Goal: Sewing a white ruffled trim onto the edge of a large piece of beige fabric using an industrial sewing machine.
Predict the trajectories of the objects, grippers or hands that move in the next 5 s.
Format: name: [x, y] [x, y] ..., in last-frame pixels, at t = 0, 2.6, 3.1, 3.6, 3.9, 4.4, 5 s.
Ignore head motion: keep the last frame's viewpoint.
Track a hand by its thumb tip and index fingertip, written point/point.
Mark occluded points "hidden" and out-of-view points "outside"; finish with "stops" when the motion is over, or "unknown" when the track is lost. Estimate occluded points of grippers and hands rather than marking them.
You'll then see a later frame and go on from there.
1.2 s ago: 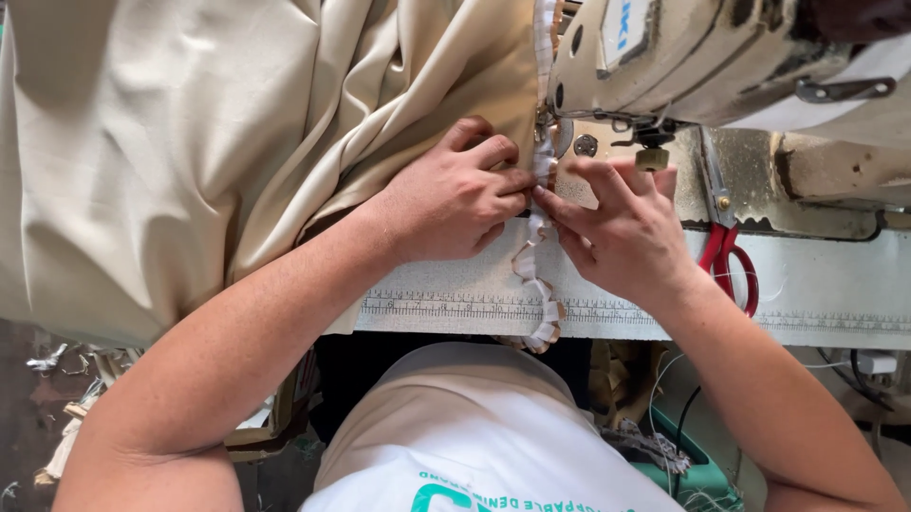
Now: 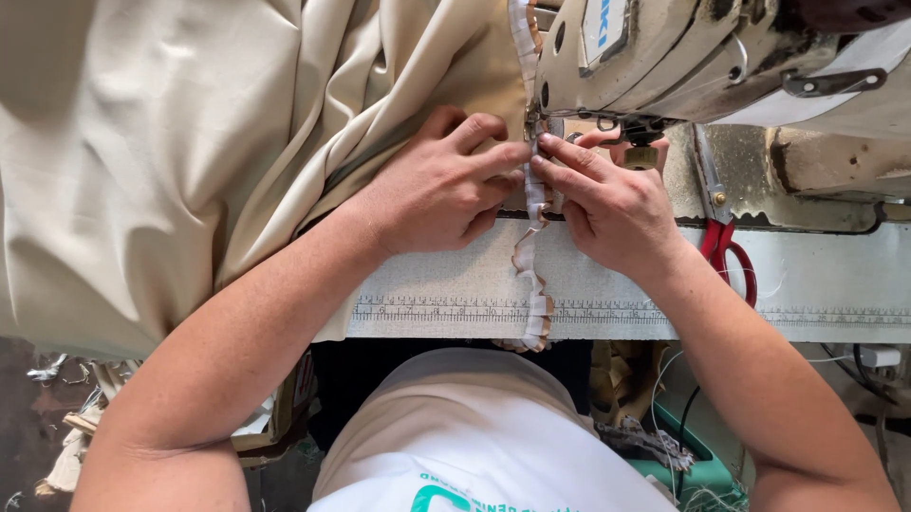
large beige fabric: [242, 135] [211, 168] [219, 77] [190, 153] [202, 184] [247, 176] [233, 214]
white ruffled trim: [535, 192] [533, 161] [528, 165] [528, 197] [528, 232] [586, 187] [548, 230]
left hand: [497, 203]/[519, 188] [503, 163]/[507, 152] [501, 170]/[504, 157] [450, 144]/[503, 140] [443, 238]/[468, 175] [521, 241]/[518, 180] [542, 268]/[531, 193]

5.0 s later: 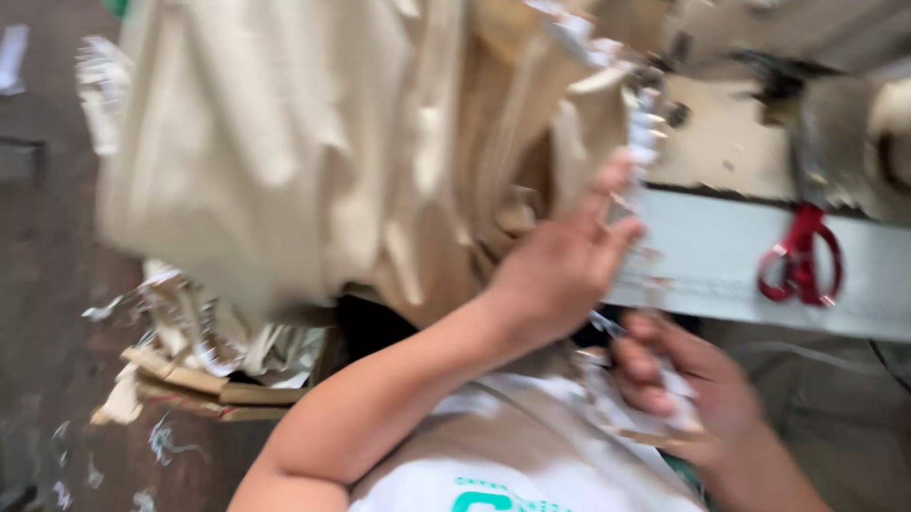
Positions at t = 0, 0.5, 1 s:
large beige fabric: [342, 149] [384, 144] [354, 137]
white ruffled trim: [641, 192] [632, 189] [714, 165]
left hand: [636, 226]/[626, 156] [618, 261]/[709, 244] [587, 218]/[612, 155]
right hand: [646, 327]/[645, 345] [627, 204]/[676, 138] [727, 146]/[729, 148]

